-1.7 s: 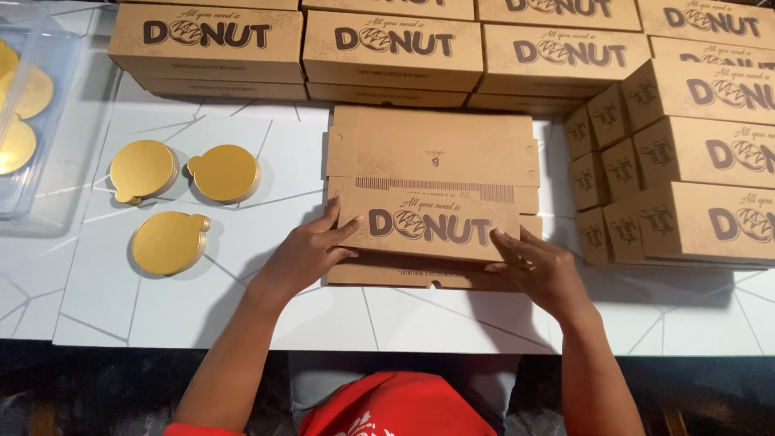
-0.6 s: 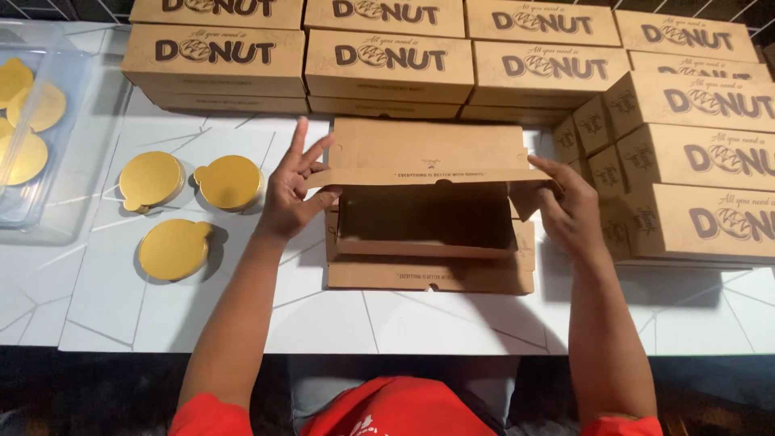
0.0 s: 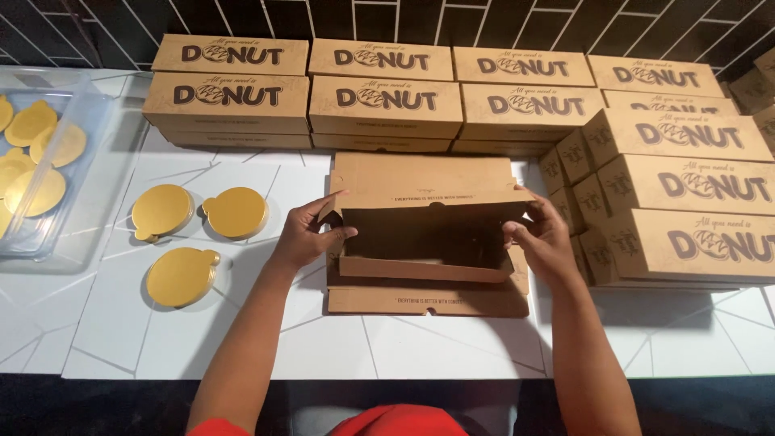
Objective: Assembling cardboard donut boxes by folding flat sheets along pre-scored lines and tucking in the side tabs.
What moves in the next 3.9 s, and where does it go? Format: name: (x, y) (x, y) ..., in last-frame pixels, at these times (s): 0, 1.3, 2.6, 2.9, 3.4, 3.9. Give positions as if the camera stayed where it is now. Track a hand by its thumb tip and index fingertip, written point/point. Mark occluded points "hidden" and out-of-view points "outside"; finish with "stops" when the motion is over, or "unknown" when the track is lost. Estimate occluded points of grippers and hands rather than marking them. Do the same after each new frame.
folded cardboard donut box: (430, 236) (436, 219) (445, 225) (443, 226) (446, 224) (443, 217)
left hand: (350, 235)/(343, 195) (353, 244)/(354, 217) (355, 248)/(352, 239) (351, 245)/(352, 244) (354, 245)/(355, 244) (369, 251)/(356, 248)
right hand: (507, 226)/(518, 191) (340, 231)/(362, 225) (373, 252)/(374, 248) (372, 258)/(371, 259) (372, 256)/(372, 252) (403, 239)/(375, 238)

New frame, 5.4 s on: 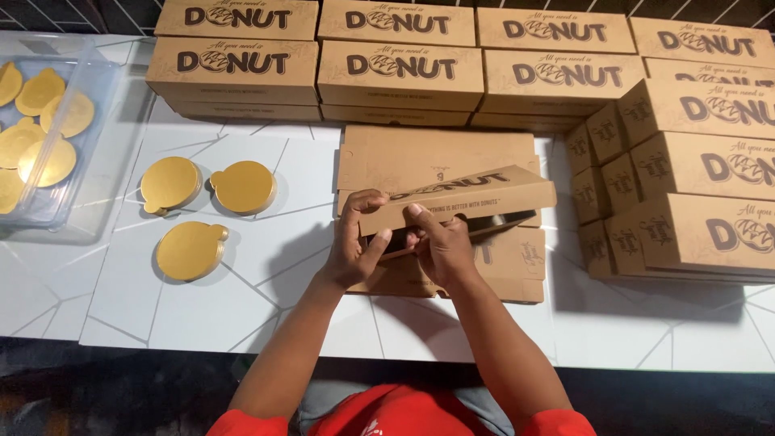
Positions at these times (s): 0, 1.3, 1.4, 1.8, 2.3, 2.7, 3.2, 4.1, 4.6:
folded cardboard donut box: (451, 212) (448, 205) (449, 205) (444, 207) (444, 217) (422, 222) (423, 218) (436, 214) (431, 214)
left hand: (386, 230)/(383, 203) (374, 237)/(392, 196) (376, 235)/(393, 197) (380, 235)/(387, 196) (372, 218)/(380, 176) (501, 201)/(523, 188) (517, 196)/(539, 197) (538, 227)/(521, 231) (532, 228)/(524, 231)
right hand: (410, 209)/(414, 217) (423, 235)/(419, 202) (413, 221)/(406, 203) (462, 229)/(469, 194) (544, 194)/(548, 168) (513, 209)/(537, 186) (525, 212)/(528, 209) (532, 219)/(535, 214) (538, 225)/(536, 216)

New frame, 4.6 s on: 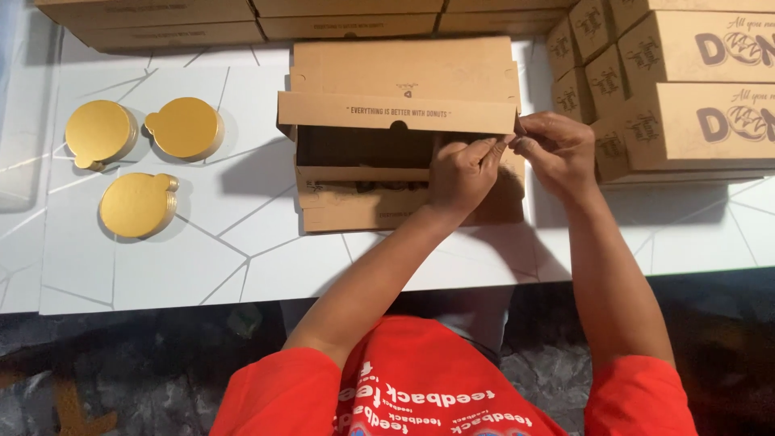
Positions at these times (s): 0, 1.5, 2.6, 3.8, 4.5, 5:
folded cardboard donut box: (398, 137) (387, 136) (374, 131) (378, 127) (377, 133) (391, 127)
left hand: (508, 141)/(500, 146) (495, 138)/(485, 138) (487, 137)/(473, 154) (482, 146)/(478, 151) (462, 158)/(468, 159) (455, 155)/(478, 151)
right hand: (515, 137)/(513, 127) (498, 134)/(496, 134) (484, 132)/(494, 134) (489, 143)/(494, 148) (481, 154)/(492, 149) (479, 150)/(491, 107)

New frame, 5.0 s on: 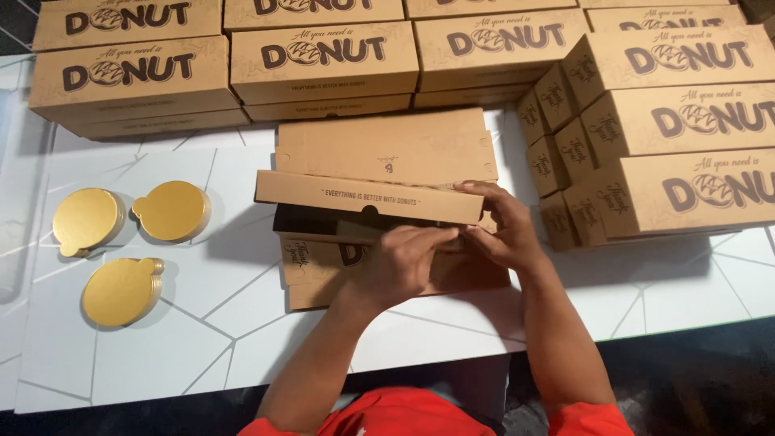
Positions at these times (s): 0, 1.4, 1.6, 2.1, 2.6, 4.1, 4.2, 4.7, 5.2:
folded cardboard donut box: (371, 210) (394, 218) (394, 218) (390, 221) (392, 221) (394, 213) (394, 213) (394, 196) (397, 207)
left hand: (433, 237)/(456, 232) (288, 230)/(294, 187) (289, 227)/(299, 187) (284, 227)/(296, 195) (288, 224)/(303, 198) (360, 251)/(363, 226) (360, 251)/(364, 225) (328, 217)/(284, 168) (311, 226)/(272, 167)
right hand: (458, 225)/(466, 186) (502, 193)/(506, 154) (503, 195)/(512, 155) (482, 194)/(489, 166) (484, 196)/(492, 170) (456, 225)/(454, 218) (463, 223)/(462, 216) (482, 228)/(502, 165) (485, 198)/(487, 170)

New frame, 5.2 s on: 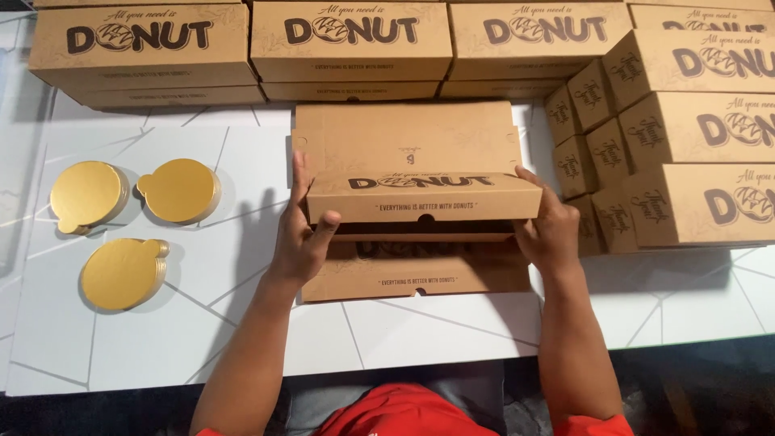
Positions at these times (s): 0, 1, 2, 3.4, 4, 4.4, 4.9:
folded cardboard donut box: (423, 203) (425, 198) (419, 202) (411, 201) (416, 198) (410, 193) (418, 197)
left hand: (335, 219)/(294, 154) (368, 229)/(286, 147) (339, 255)/(350, 217) (377, 236)/(378, 192) (374, 237)/(369, 199) (378, 246)/(381, 166) (374, 240)/(364, 169)
right hand: (512, 199)/(518, 170) (544, 195)/(531, 192) (511, 241)/(506, 197) (411, 228)/(411, 203) (465, 228)/(477, 197) (420, 233)/(431, 190) (468, 233)/(477, 188)

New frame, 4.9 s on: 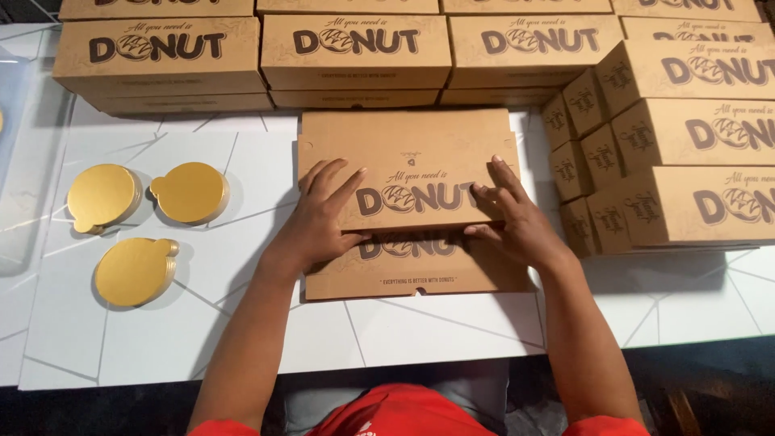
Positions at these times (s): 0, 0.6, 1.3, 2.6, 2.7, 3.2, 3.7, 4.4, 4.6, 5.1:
folded cardboard donut box: (417, 199) (425, 189) (649, 80) (715, 51) stops
flat cardboard donut box sheet: (412, 161) (412, 161) (412, 161) (412, 161) (412, 161) (404, 198) (414, 194) (451, 223) (419, 184) (405, 159)
left hand: (374, 239)/(364, 170) (360, 238)/(348, 167) (350, 252)/(367, 192) (358, 306)/(387, 232) (355, 302)/(384, 232) (363, 296)/(375, 256) (368, 276)/(356, 281) (245, 214)/(241, 182) (302, 206)/(304, 205) (327, 192)/(305, 193)
right hand: (465, 233)/(474, 190) (510, 197)/(518, 182) (701, 111)/(706, 68) unknown

